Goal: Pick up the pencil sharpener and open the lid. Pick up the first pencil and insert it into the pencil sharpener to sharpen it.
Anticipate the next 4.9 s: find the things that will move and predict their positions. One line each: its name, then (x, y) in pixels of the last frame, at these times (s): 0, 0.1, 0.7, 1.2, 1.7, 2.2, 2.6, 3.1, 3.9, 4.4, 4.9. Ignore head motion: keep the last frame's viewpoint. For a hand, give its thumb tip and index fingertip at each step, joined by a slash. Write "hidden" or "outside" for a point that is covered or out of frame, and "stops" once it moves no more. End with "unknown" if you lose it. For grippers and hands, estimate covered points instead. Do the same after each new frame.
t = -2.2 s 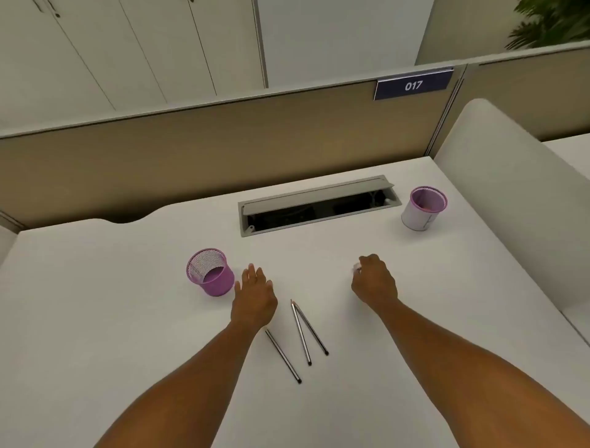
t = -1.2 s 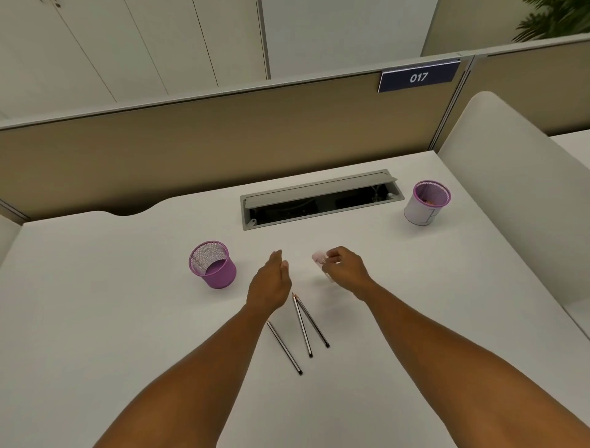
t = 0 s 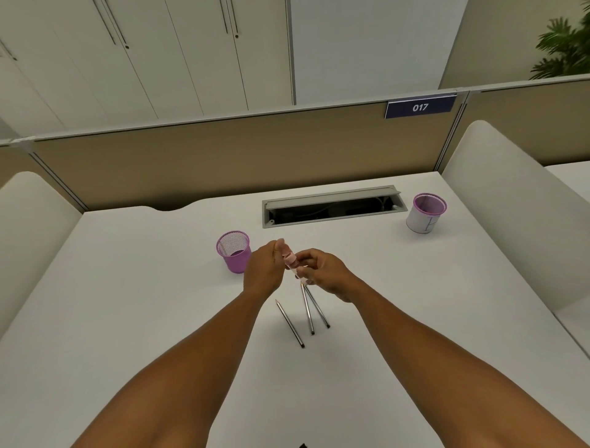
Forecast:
pink pencil sharpener: (290, 260) (290, 263) (283, 266) (277, 287) (278, 290) (280, 290) (275, 271) (281, 257) (277, 234) (275, 223) (277, 219)
black and silver pencil: (317, 307) (317, 307) (317, 307) (317, 307) (313, 300) (322, 295) (309, 273) (312, 257) (309, 241) (305, 233) (302, 228)
left hand: (277, 239)/(284, 249) (275, 241)/(287, 254) (288, 264)/(285, 260) (282, 292)/(280, 287) (284, 294)/(282, 291) (285, 299)/(280, 289) (277, 279)/(274, 268) (286, 264)/(284, 252) (277, 232)/(279, 226) (273, 215)/(281, 220) (275, 210)/(282, 214)
right hand: (296, 269)/(294, 258) (296, 273)/(293, 262) (308, 274)/(310, 265) (324, 305)/(319, 300) (323, 311)/(319, 308) (328, 301)/(325, 303) (315, 276)/(313, 276) (318, 259)/(317, 254) (315, 238)/(318, 250) (313, 232)/(314, 241) (306, 226)/(310, 235)

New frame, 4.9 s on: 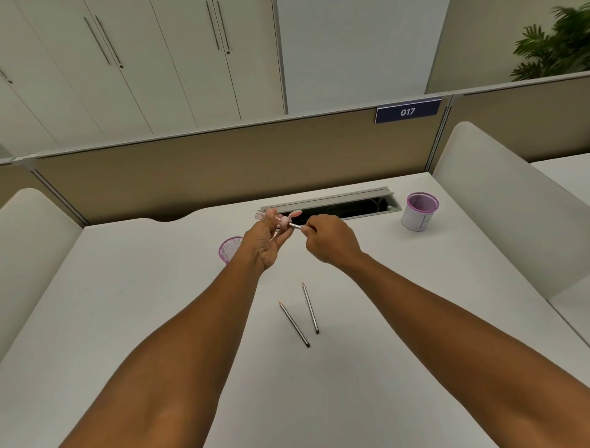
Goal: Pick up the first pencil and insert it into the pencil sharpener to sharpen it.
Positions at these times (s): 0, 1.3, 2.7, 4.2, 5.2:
pink pencil sharpener: (277, 220) (283, 210) (283, 207) (280, 204) (286, 197)
black and silver pencil: (302, 228) (306, 223) (307, 219) (303, 216) (306, 207)
left hand: (276, 211)/(282, 215) (279, 200)/(287, 200) (278, 197)/(286, 197) (273, 198)/(282, 195) (278, 187)/(289, 188)
right hand: (306, 225)/(310, 234) (313, 219)/(310, 234) (310, 215)/(317, 228) (311, 212)/(307, 228) (314, 203)/(314, 219)

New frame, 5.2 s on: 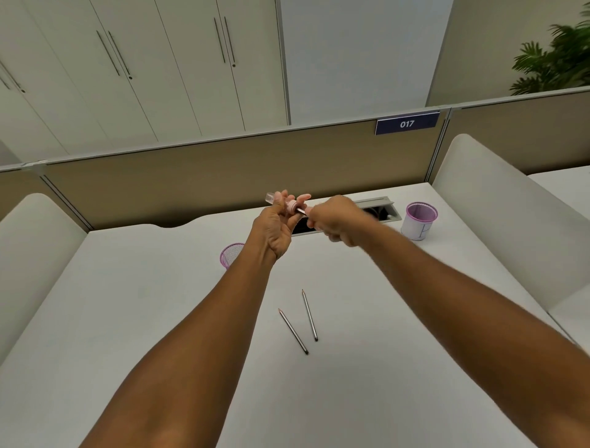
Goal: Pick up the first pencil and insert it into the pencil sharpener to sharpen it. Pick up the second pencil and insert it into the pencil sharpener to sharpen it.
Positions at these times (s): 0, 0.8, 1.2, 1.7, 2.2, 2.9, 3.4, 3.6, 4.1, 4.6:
pink pencil sharpener: (287, 204) (282, 200) (283, 198) (280, 206) (278, 216) (275, 264) (278, 272) stops
black and silver pencil: (306, 214) (302, 208) (304, 211) (313, 218) (312, 231) (330, 270) (330, 285) (330, 287) (331, 293) (331, 293)
left hand: (279, 195)/(289, 195) (273, 191)/(282, 192) (275, 191)/(286, 188) (269, 199)/(280, 197) (271, 212)/(277, 209) (270, 260)/(274, 259) (274, 268)/(278, 269) (275, 270)/(280, 271) (273, 269)/(279, 270) (273, 269)/(276, 269)
right hand: (313, 210)/(314, 226) (309, 204)/(314, 218) (311, 206)/(311, 217) (314, 216)/(321, 234) (314, 231)/(311, 234) (333, 276)/(332, 274) (335, 293)/(334, 293) (337, 296)/(335, 296) (315, 295)/(321, 294) (311, 310)/(312, 307)

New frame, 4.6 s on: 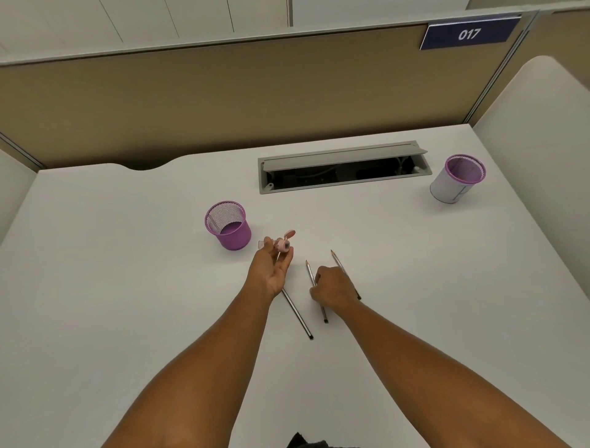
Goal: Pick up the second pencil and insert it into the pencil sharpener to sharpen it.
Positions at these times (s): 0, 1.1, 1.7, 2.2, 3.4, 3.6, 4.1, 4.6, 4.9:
pink pencil sharpener: (278, 245) (268, 222) (275, 207) (281, 184) (282, 177) (288, 173) (284, 167) (286, 169) (289, 171)
black and silver pencil: (316, 291) (316, 231) (315, 217) (320, 193) (314, 191) (319, 187) (317, 183) (314, 184) (321, 182)
left hand: (273, 239)/(277, 240) (263, 215)/(268, 218) (270, 200)/(280, 199) (276, 175)/(288, 179) (274, 169)/(288, 170) (279, 166)/(295, 170) (277, 161)/(289, 161) (277, 162)/(291, 162) (282, 166)/(294, 165)
right hand: (319, 288)/(319, 283) (317, 231)/(316, 224) (313, 215)/(312, 207) (329, 190)/(336, 202) (318, 187)/(326, 197) (328, 190)/(332, 202) (324, 180)/(331, 190) (320, 179)/(326, 199) (334, 185)/(337, 198)

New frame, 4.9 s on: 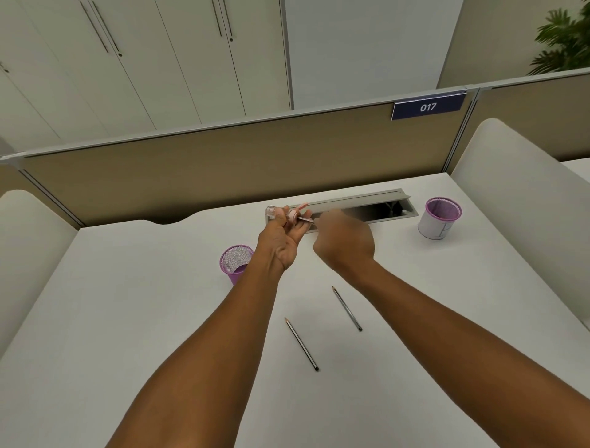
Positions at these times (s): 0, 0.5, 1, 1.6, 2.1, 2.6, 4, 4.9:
left hand: (282, 211)/(292, 210) (287, 208)/(295, 207) (283, 204)/(294, 205) (285, 207)/(297, 208) (291, 201)/(300, 204) (289, 206)/(297, 206) (290, 214)/(296, 214) (290, 203)/(302, 205)

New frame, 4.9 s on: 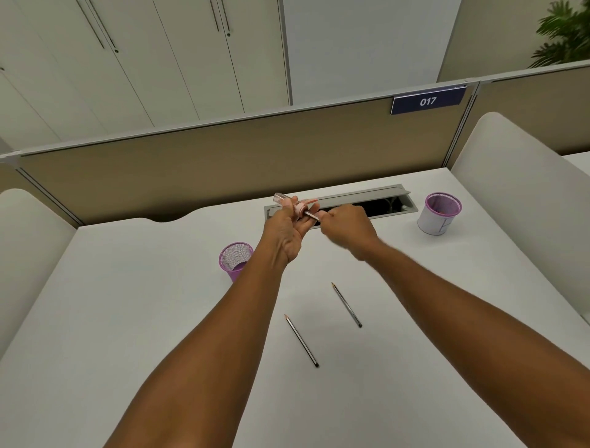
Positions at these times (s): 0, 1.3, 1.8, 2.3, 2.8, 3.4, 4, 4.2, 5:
pink pencil sharpener: (294, 206) (296, 205) (293, 206) (292, 206) (288, 210) (278, 217) (278, 251) (279, 260) (285, 274)
black and silver pencil: (317, 218) (321, 222) (312, 218) (315, 219) (320, 224) (330, 242) (337, 278) (335, 288) (332, 304)
left hand: (289, 200)/(300, 201) (293, 201)/(304, 200) (291, 201)/(300, 202) (287, 200)/(297, 202) (283, 204)/(293, 204) (277, 212)/(281, 210) (277, 245)/(284, 244) (278, 254)/(286, 254) (283, 269)/(288, 270)
right hand: (326, 213)/(329, 231) (329, 218)/(321, 232) (321, 216)/(325, 231) (320, 216)/(326, 232) (322, 223)/(324, 230) (331, 243)/(331, 246) (338, 279)/(338, 278) (339, 293)/(337, 292) (335, 305)/(336, 304)

